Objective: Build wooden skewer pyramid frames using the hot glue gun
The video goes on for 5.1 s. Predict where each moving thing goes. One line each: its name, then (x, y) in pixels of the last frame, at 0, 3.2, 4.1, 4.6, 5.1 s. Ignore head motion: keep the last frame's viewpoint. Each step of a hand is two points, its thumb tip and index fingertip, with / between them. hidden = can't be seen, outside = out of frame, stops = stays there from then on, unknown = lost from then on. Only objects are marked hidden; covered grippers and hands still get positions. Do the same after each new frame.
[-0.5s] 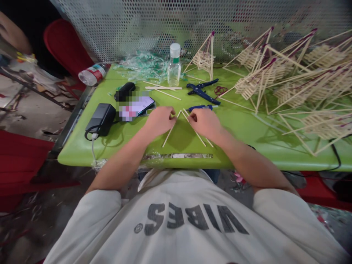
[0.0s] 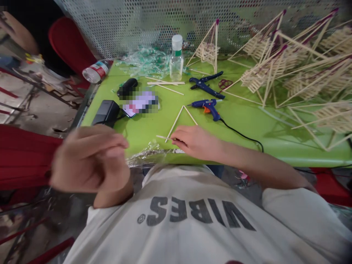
wooden skewer: (177, 141) (184, 145) (185, 140) stops
left hand: (135, 142)/(127, 139) (214, 170)/(217, 173) (165, 143)/(165, 137) (158, 140)/(163, 142) (154, 141)/(163, 143)
right hand: (173, 141)/(172, 142) (222, 147)/(215, 141) (207, 140)/(202, 139) (209, 141)/(202, 140) (214, 142)/(203, 142)

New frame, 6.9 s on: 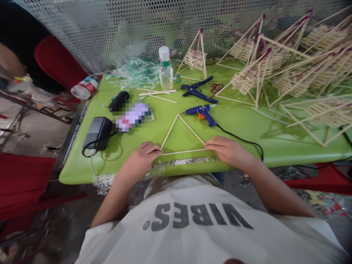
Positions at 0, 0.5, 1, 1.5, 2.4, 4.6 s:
blue hot glue gun: (202, 111) (202, 111) (202, 111) (202, 111) (202, 111) (245, 150)
left hand: (147, 156)/(163, 156) (148, 155)/(162, 156) (150, 154)/(163, 155) (148, 155)/(162, 156) (163, 155)/(163, 150) (160, 160)/(159, 149)
right hand: (213, 148)/(202, 151) (213, 148)/(203, 151) (213, 149)/(204, 152) (214, 149)/(203, 152) (215, 123)/(220, 115) (235, 156)/(233, 156)

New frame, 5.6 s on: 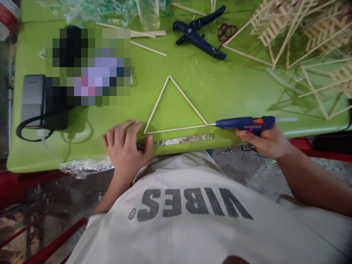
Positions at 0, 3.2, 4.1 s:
left hand: (149, 138)/(142, 124) (153, 136)/(143, 122) (157, 137)/(140, 122)

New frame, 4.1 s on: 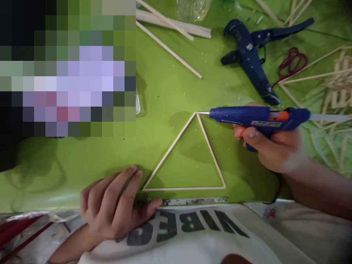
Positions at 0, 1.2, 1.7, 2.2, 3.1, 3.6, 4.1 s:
blue hot glue gun: (259, 120) (257, 119) hidden hidden (257, 120) (314, 103) hidden
left hand: (160, 196)/(140, 171) (159, 192)/(140, 170) (160, 193)/(141, 170) (160, 193)/(142, 170) (159, 191)/(141, 170) (162, 191)/(142, 172) (151, 199)/(139, 197)
right hand: (237, 134)/(237, 130) (233, 132)/(231, 123) unknown

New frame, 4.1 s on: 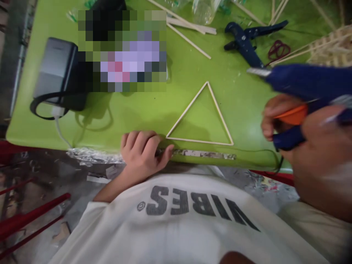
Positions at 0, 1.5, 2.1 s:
left hand: (172, 145)/(163, 142) (171, 151)/(167, 143) (168, 152)/(164, 148)

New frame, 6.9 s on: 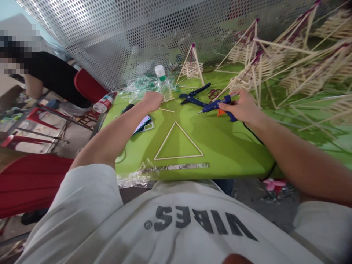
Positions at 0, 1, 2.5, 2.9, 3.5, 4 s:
blue hot glue gun: (220, 106) hidden hidden (202, 101) (200, 111) (196, 116)
bunch of wooden skewers: (159, 100) (156, 69) (173, 129) (169, 125) (151, 108) (165, 129)
left hand: (164, 105)/(161, 106) (162, 76)/(159, 78) (173, 137)/(176, 134) (172, 134)/(173, 130) (154, 117)/(153, 119) (166, 136)/(158, 138)

